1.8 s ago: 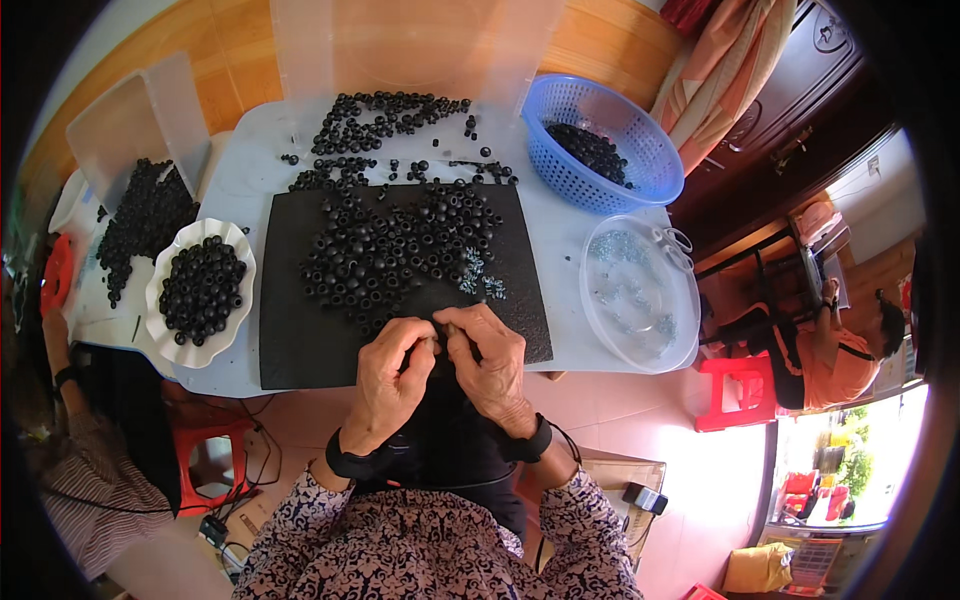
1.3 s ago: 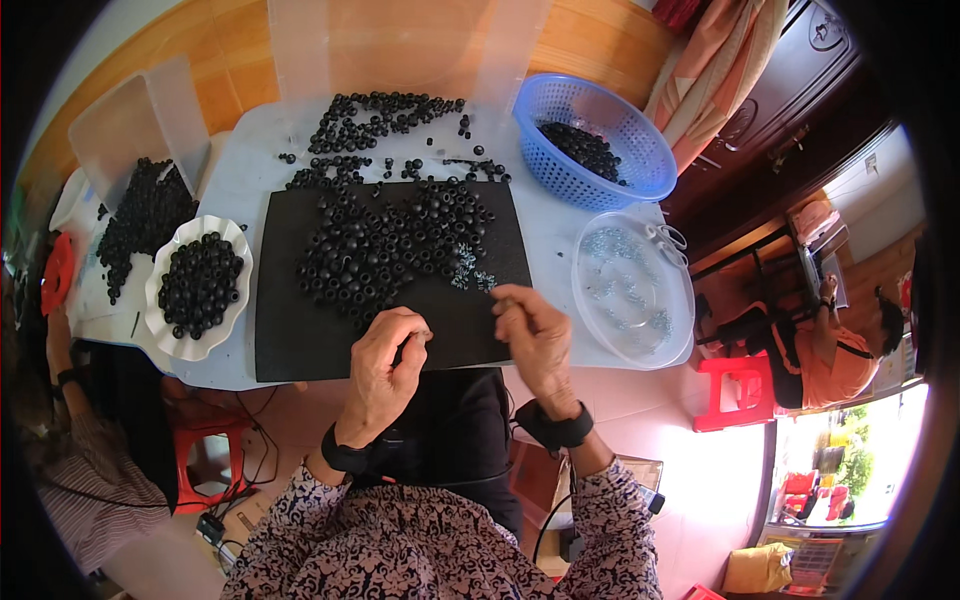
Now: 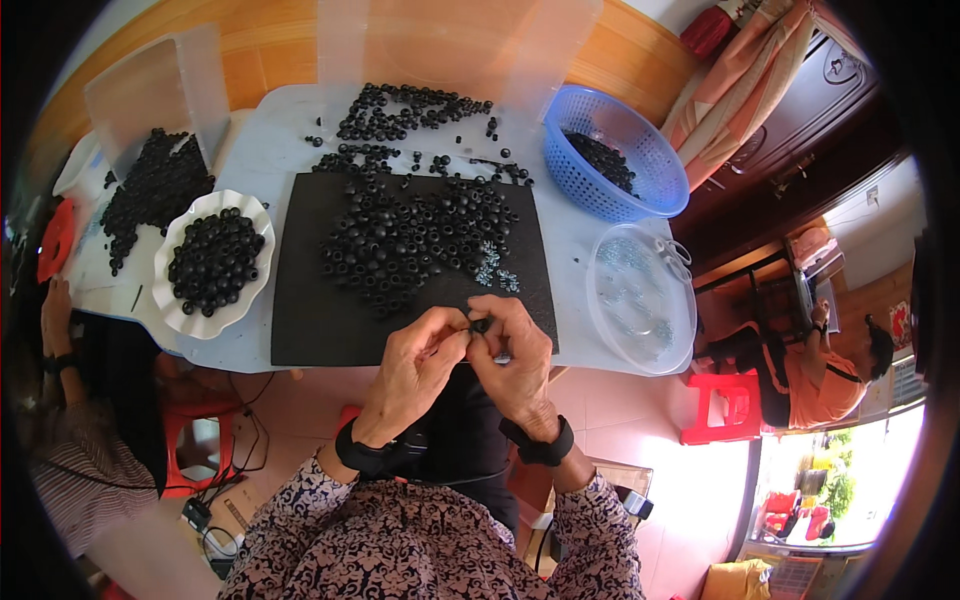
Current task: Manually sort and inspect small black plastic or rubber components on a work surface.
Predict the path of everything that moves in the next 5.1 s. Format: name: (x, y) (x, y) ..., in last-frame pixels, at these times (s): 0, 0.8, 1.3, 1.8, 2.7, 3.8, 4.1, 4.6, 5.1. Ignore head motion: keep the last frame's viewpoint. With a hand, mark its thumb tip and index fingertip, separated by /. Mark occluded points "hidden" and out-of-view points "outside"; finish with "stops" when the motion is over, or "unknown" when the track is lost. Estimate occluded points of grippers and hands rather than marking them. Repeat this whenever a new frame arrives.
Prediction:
round black plastic housing: (478, 325) (454, 340) (456, 343) (454, 338) (445, 332) (457, 341) (450, 336) stops
small black plastic plunger: hidden hidden hidden (486, 308) (454, 335) hidden hidden hidden hidden
left hand: (462, 340)/(465, 334) (452, 351)/(457, 335) (451, 354)/(454, 341) (455, 347)/(455, 333) (442, 338)/(449, 330) (456, 350)/(461, 340) (448, 345)/(453, 336) stops
right hand: (477, 336)/(474, 305) (483, 322)/(482, 320) (505, 294)/(503, 285) (483, 314)/(484, 299) (460, 331)/(450, 322) (427, 265)/(417, 254) (449, 281)/(444, 261) (467, 335)/(451, 324) (464, 337)/(453, 325)

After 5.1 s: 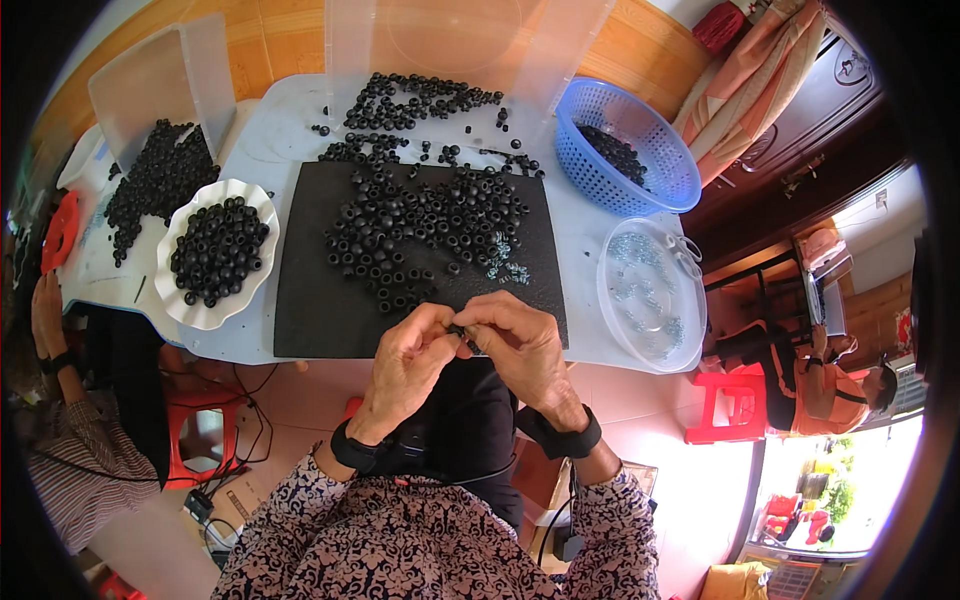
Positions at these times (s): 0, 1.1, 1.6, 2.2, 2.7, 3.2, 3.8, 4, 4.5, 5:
left hand: (454, 335)/(457, 329) (463, 333)/(471, 326) (463, 332)/(474, 328) (465, 337)/(476, 344) (444, 332)/(457, 336) (444, 333)/(460, 337) (444, 330)/(449, 322) (457, 341)/(461, 329) stops
right hand: (472, 330)/(461, 318) (468, 341)/(471, 310) (469, 332)/(475, 309) (630, 167)/(646, 146) (439, 281)/(426, 274) (444, 270)/(434, 249) (464, 340)/(457, 317) (513, 322)/(508, 306) (510, 289)/(499, 275) (464, 323)/(460, 311)

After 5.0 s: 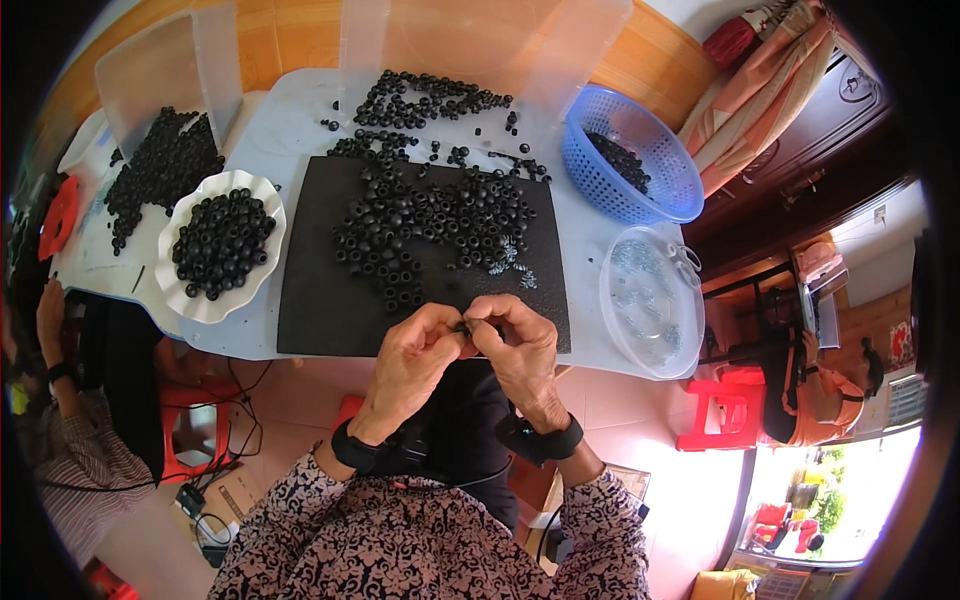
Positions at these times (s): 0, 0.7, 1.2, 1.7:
right hand: (469, 324)/(466, 312) (479, 307)/(474, 299) (478, 300)/(472, 285) (489, 323)/(476, 311)

